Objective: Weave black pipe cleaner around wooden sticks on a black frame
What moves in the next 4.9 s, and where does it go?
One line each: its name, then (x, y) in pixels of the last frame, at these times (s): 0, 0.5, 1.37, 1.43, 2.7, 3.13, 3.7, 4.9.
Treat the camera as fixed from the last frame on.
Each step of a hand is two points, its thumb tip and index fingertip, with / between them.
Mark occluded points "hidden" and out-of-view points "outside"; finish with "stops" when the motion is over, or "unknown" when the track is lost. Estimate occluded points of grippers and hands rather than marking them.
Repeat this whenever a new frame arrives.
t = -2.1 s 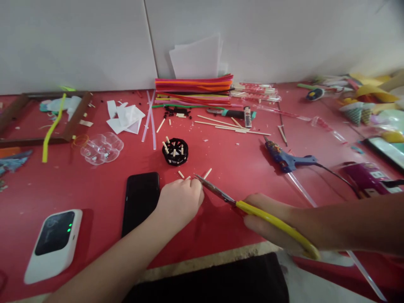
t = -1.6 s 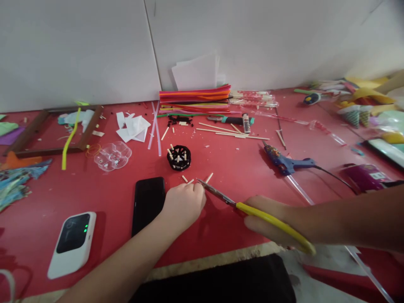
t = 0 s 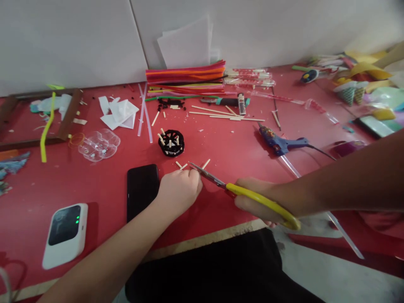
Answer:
scissors with yellow and red handles: (230, 188) (234, 183) (238, 175) (238, 174) (243, 183) (240, 181) hidden (211, 132)
left hand: (194, 178)/(190, 184) (195, 174)/(192, 189) (201, 173)/(205, 186) (200, 173)/(205, 186) (199, 177)/(193, 187) (200, 177)/(199, 187) (203, 173)/(201, 187) (186, 159)/(174, 146)

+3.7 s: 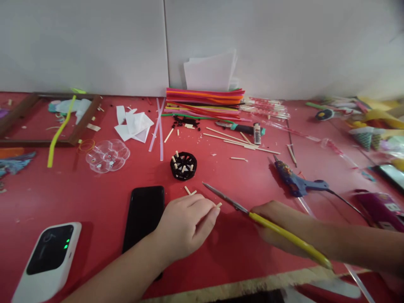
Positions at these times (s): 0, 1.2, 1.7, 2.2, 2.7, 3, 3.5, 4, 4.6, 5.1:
round black frame with wooden pegs: (184, 166) (184, 166) (188, 169) (195, 177) (193, 172) (194, 176) (202, 191) (202, 194) (203, 197) (203, 198)
blue hot glue gun: (295, 183) (295, 183) (294, 180) (284, 178) (268, 174) (236, 187) stops
left hand: (215, 210)/(209, 224) (197, 189)/(187, 174) (192, 179)/(172, 156) (195, 182)/(177, 165) (184, 172)/(189, 161) (199, 189)/(184, 164) (218, 211)/(196, 173) (217, 209)/(201, 176) (219, 214)/(202, 178) (219, 215)/(201, 179)

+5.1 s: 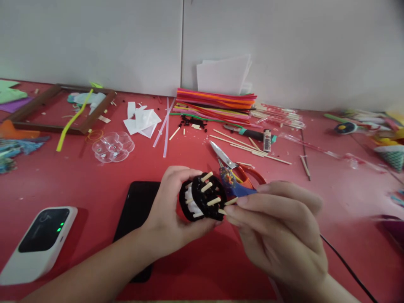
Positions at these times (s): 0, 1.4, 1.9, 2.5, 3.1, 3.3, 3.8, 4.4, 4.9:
round black frame with wooden pegs: (203, 198) (198, 195) (199, 194) (196, 176) (191, 171) (201, 185) (209, 205) stops
left hand: (218, 219)/(202, 177) (212, 209)/(198, 177) (212, 210)/(197, 177) (203, 191)/(188, 166) (185, 168)/(190, 165) (212, 206)/(197, 163) (217, 230)/(214, 185) (225, 239)/(216, 186) (222, 235)/(214, 184)
right hand: (238, 205)/(228, 211) (227, 204)/(221, 208) (224, 206)/(220, 210) (258, 183)/(257, 159) (256, 194)/(241, 171) (257, 195)/(250, 186) (236, 215)/(235, 216) (243, 219)/(241, 230) (239, 217)/(238, 224)

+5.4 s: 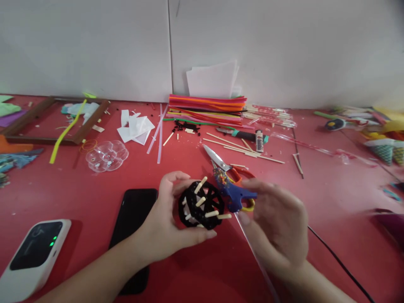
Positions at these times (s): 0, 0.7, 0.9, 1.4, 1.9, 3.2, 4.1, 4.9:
round black frame with wooden pegs: (201, 206) (181, 173) (187, 176) (189, 178) (191, 181) (186, 182) (187, 183) (188, 188)
blue hot glue gun: (234, 194) (245, 179) (293, 172) (273, 229) (268, 231) (270, 238) (273, 238) (271, 242)
left hand: (214, 234)/(189, 181) (171, 167)/(185, 169) (178, 171)/(177, 161) (197, 195)/(178, 161) (198, 198)/(183, 165) (195, 199)/(180, 166) (203, 204)/(177, 174) (206, 207)/(179, 179)
right hand: (242, 212)/(260, 182) (250, 189)/(247, 167) (268, 183)/(259, 178) (250, 225)/(240, 216) (252, 230)/(242, 221) (248, 230)/(239, 220) (246, 225)/(241, 219) (248, 229)/(242, 219)

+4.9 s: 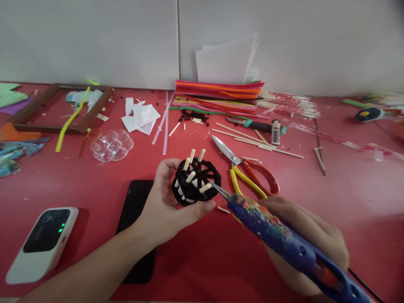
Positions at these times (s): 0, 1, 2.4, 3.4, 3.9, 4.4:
round black frame with wooden pegs: (196, 182) (197, 180) (202, 169) (200, 169) (201, 170) (196, 167)
blue hot glue gun: (294, 247) (292, 249) (305, 239) (307, 239) (307, 239) (293, 229)
left hand: (216, 204)/(187, 173) (213, 198)/(190, 172) (192, 176)/(188, 151) (192, 177)/(185, 150) (193, 177)/(186, 152) (192, 175)/(180, 147)
right hand: (263, 229)/(257, 218) (266, 232)/(255, 219) (266, 219)/(261, 215) (268, 221)/(269, 222) (270, 223)/(272, 226) (270, 225)/(268, 220)

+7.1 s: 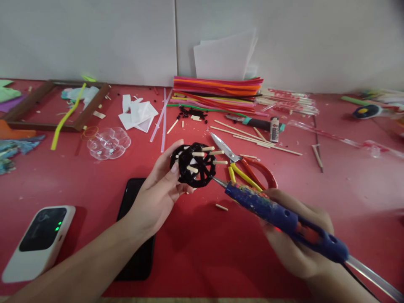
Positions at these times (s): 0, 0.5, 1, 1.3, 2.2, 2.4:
round black frame with wooden pegs: (193, 165) (184, 155) (174, 150) (175, 151) (203, 173) (210, 184)
blue hot glue gun: (284, 220) (268, 196) (316, 185) (318, 188) stops
short wooden stick: (222, 207) (222, 207) (222, 207) (222, 207) (256, 193) (252, 197)
left hand: (184, 163)/(181, 145) (171, 152)/(177, 150) (165, 150)/(176, 148) (168, 151)/(175, 150) (203, 183)/(193, 159) (212, 198)/(203, 166)
right hand: (266, 220)/(264, 216) (259, 199)/(254, 184) (333, 183)/(306, 174) (344, 182)/(310, 168) (253, 196)/(257, 191) (248, 200)/(260, 203)

